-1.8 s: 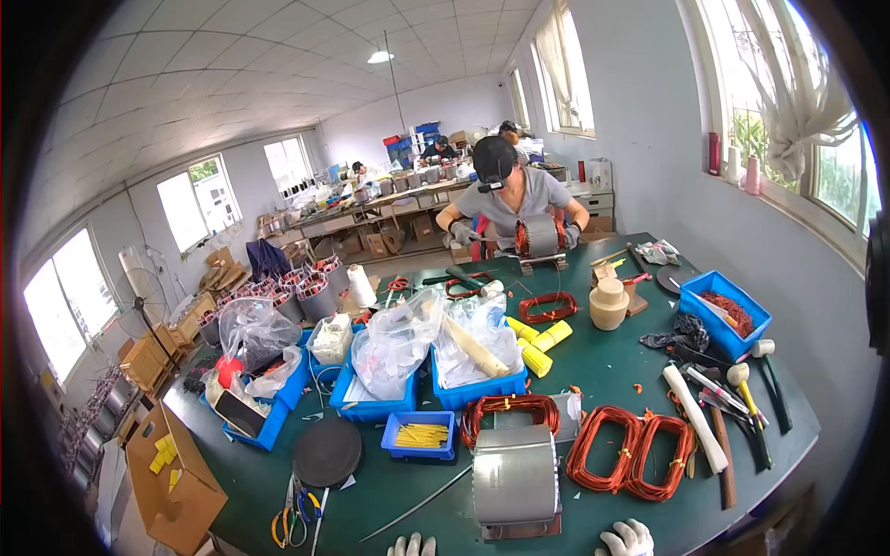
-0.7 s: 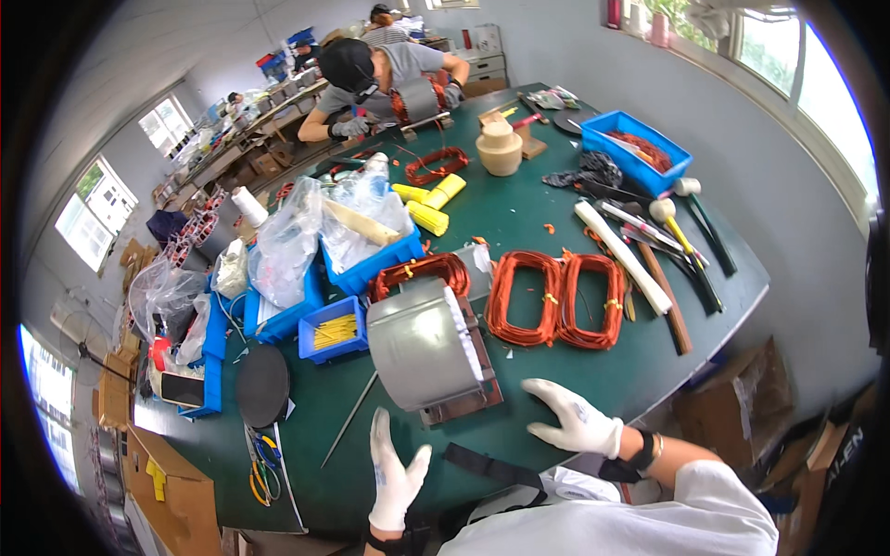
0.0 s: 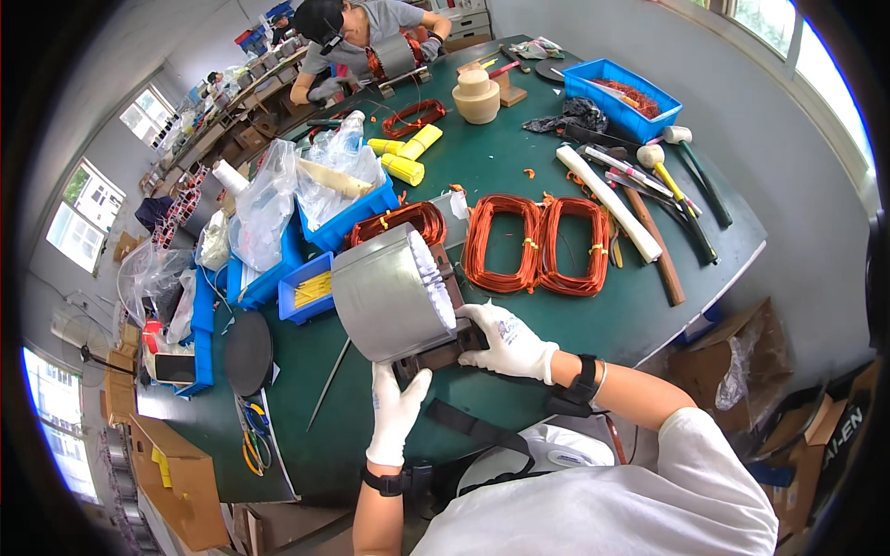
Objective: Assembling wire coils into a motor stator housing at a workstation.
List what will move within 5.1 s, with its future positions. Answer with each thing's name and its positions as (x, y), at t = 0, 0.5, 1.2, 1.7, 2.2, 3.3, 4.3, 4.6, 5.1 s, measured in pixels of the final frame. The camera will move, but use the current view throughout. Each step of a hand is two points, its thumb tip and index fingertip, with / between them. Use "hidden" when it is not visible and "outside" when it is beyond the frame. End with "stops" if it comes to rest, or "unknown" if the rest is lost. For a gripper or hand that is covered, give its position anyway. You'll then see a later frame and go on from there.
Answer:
rusty metal stator stand: (438, 350) (458, 340) (460, 346) (440, 356) (447, 365) stops
bright orange copper coil bundle: (503, 243) (503, 243) (503, 243) (503, 243) (503, 243) (511, 193) (512, 175) (511, 163) (512, 164)
left hand: (421, 375)/(398, 339) (422, 382)/(406, 355) (413, 364)/(404, 356) (424, 351)/(398, 333) (424, 363)/(397, 345) (436, 412)/(402, 381) (435, 414)/(401, 381) (437, 414)/(404, 382) (432, 415)/(394, 381)
right hand: (465, 358)/(459, 313) (466, 367)/(457, 323) (472, 368)/(461, 320) (478, 364)/(471, 312) (485, 370)/(474, 322) (505, 224)/(513, 208) (494, 208)/(501, 201) (499, 199)/(499, 159) (566, 297)/(568, 281)

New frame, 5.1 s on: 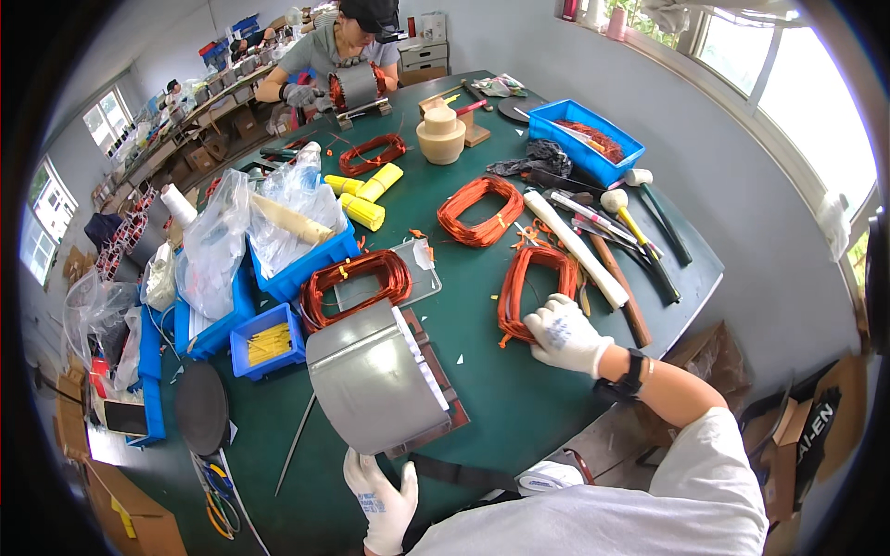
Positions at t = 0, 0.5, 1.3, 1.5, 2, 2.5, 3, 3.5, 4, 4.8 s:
copper coil bundle with yellow ties: (537, 293) (509, 299) (510, 313) (510, 313) (500, 332) (495, 306) stops
left hand: (408, 471)/(366, 442) (453, 488)/(459, 469) (531, 506)/(548, 486) (499, 534)/(516, 517) (472, 526)/(483, 511) (377, 498)/(385, 479) (376, 468)/(387, 463) (362, 464)/(376, 456) (375, 461)/(383, 453) (478, 476)/(496, 459)
right hand: (536, 346)/(538, 330) (499, 353)/(501, 335) (520, 364)/(519, 322) (525, 361)/(513, 333) (542, 370)/(515, 342) (601, 483)/(593, 480) (502, 312)/(495, 293) (494, 276)/(483, 262) (493, 279)/(485, 269) (515, 419)/(498, 403)

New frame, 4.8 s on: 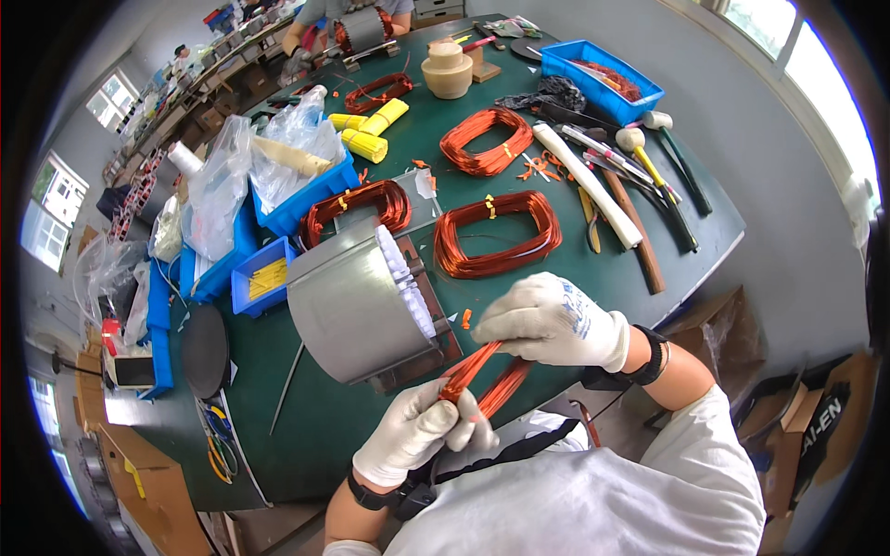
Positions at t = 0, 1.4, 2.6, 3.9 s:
thin single copper coil: (489, 375) (526, 364) (537, 330) (547, 333)
left hand: (458, 417)/(484, 401) (438, 376)/(449, 422) (487, 353)/(486, 401) (515, 352)/(502, 402)
right hand: (506, 357)/(487, 336) (615, 322)/(605, 322) (534, 281)/(524, 267) (554, 310)/(535, 289)

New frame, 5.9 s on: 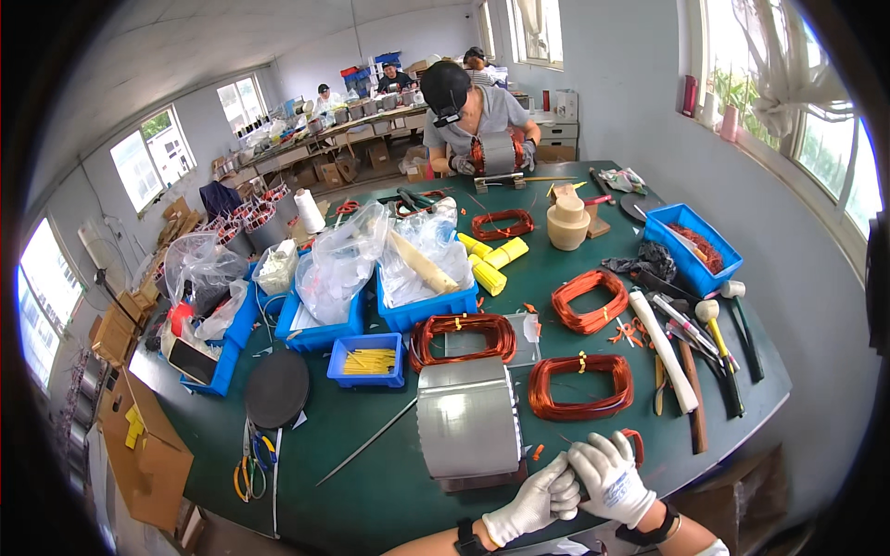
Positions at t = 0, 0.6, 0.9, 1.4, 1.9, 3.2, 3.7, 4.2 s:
thin single copper coil: (601, 466) (582, 463) (582, 460) (603, 456) (592, 456) (581, 473) (596, 465) (586, 461)
left hand: (561, 451)/(545, 487) (543, 443)/(522, 484) (539, 445)/(519, 486) (563, 457)/(570, 494) (544, 444)/(537, 488) (544, 452)/(530, 489) (547, 452)/(534, 490) (540, 446)/(526, 484)
right hand: (577, 497)/(574, 454) (598, 481)/(590, 429) (590, 484)/(597, 422) (628, 427)/(623, 410) (619, 430)/(615, 417) (590, 495)/(590, 439) (575, 485)/(569, 441) (568, 514)/(571, 473)

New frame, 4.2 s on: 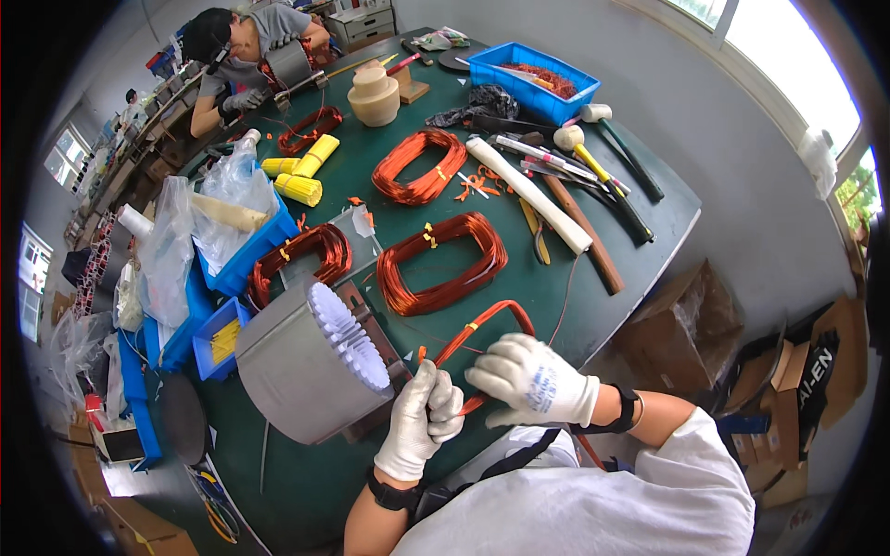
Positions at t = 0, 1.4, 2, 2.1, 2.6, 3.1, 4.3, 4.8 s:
thin single copper coil: (484, 354) (496, 347) (485, 345) (485, 345) (494, 332) (500, 328) (490, 334) (488, 343)
left hand: (421, 358)/(429, 405) (452, 358)/(464, 399) (440, 356)/(471, 383) (444, 359)/(475, 385) (447, 343)/(475, 373) (452, 345)/(477, 376) (451, 347)/(454, 389) (450, 346)/(454, 388)
right hand: (499, 414)/(475, 372) (494, 400)/(467, 336) (491, 417)/(454, 354) (489, 413)/(456, 357) (482, 389)/(460, 356) (489, 397)/(464, 359) (524, 333)/(506, 303) (526, 337)/(493, 299)

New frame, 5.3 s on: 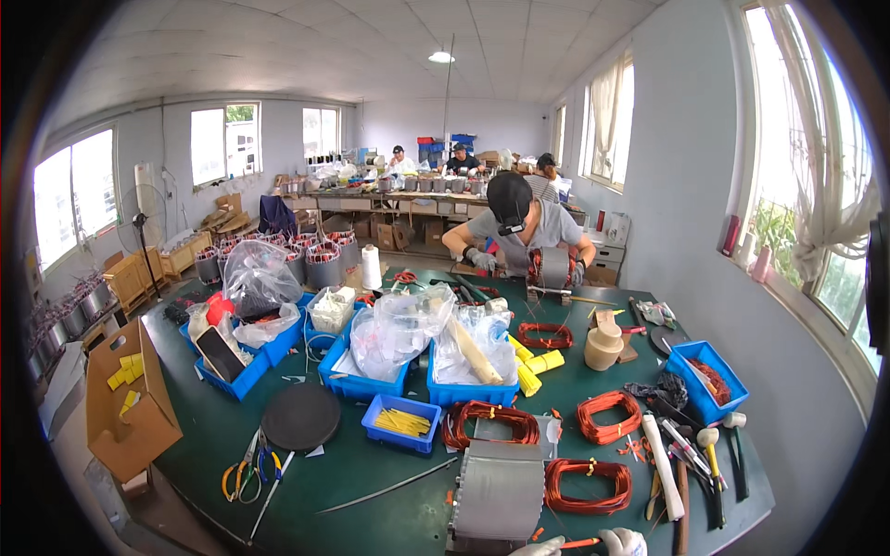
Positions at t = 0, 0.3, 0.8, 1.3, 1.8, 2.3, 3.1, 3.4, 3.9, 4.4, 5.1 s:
thin single copper coil: (583, 546) (589, 543) (592, 542) (599, 541) (601, 540) (602, 541) outside outside (583, 554) (573, 547) (573, 554)
left hand: (562, 539)/outside (556, 534)/outside (560, 542)/outside (562, 542)/outside (561, 542)/outside (562, 542)/outside (573, 551)/outside (563, 537)/outside (549, 553)/outside (538, 531)/outside (544, 554)/outside
right hand: outside/(601, 533) outside outside outside outside outside outside/(582, 552) (575, 553)/(570, 540) (560, 549)/(562, 528) (581, 542)/(595, 504) (590, 548)/(590, 537)

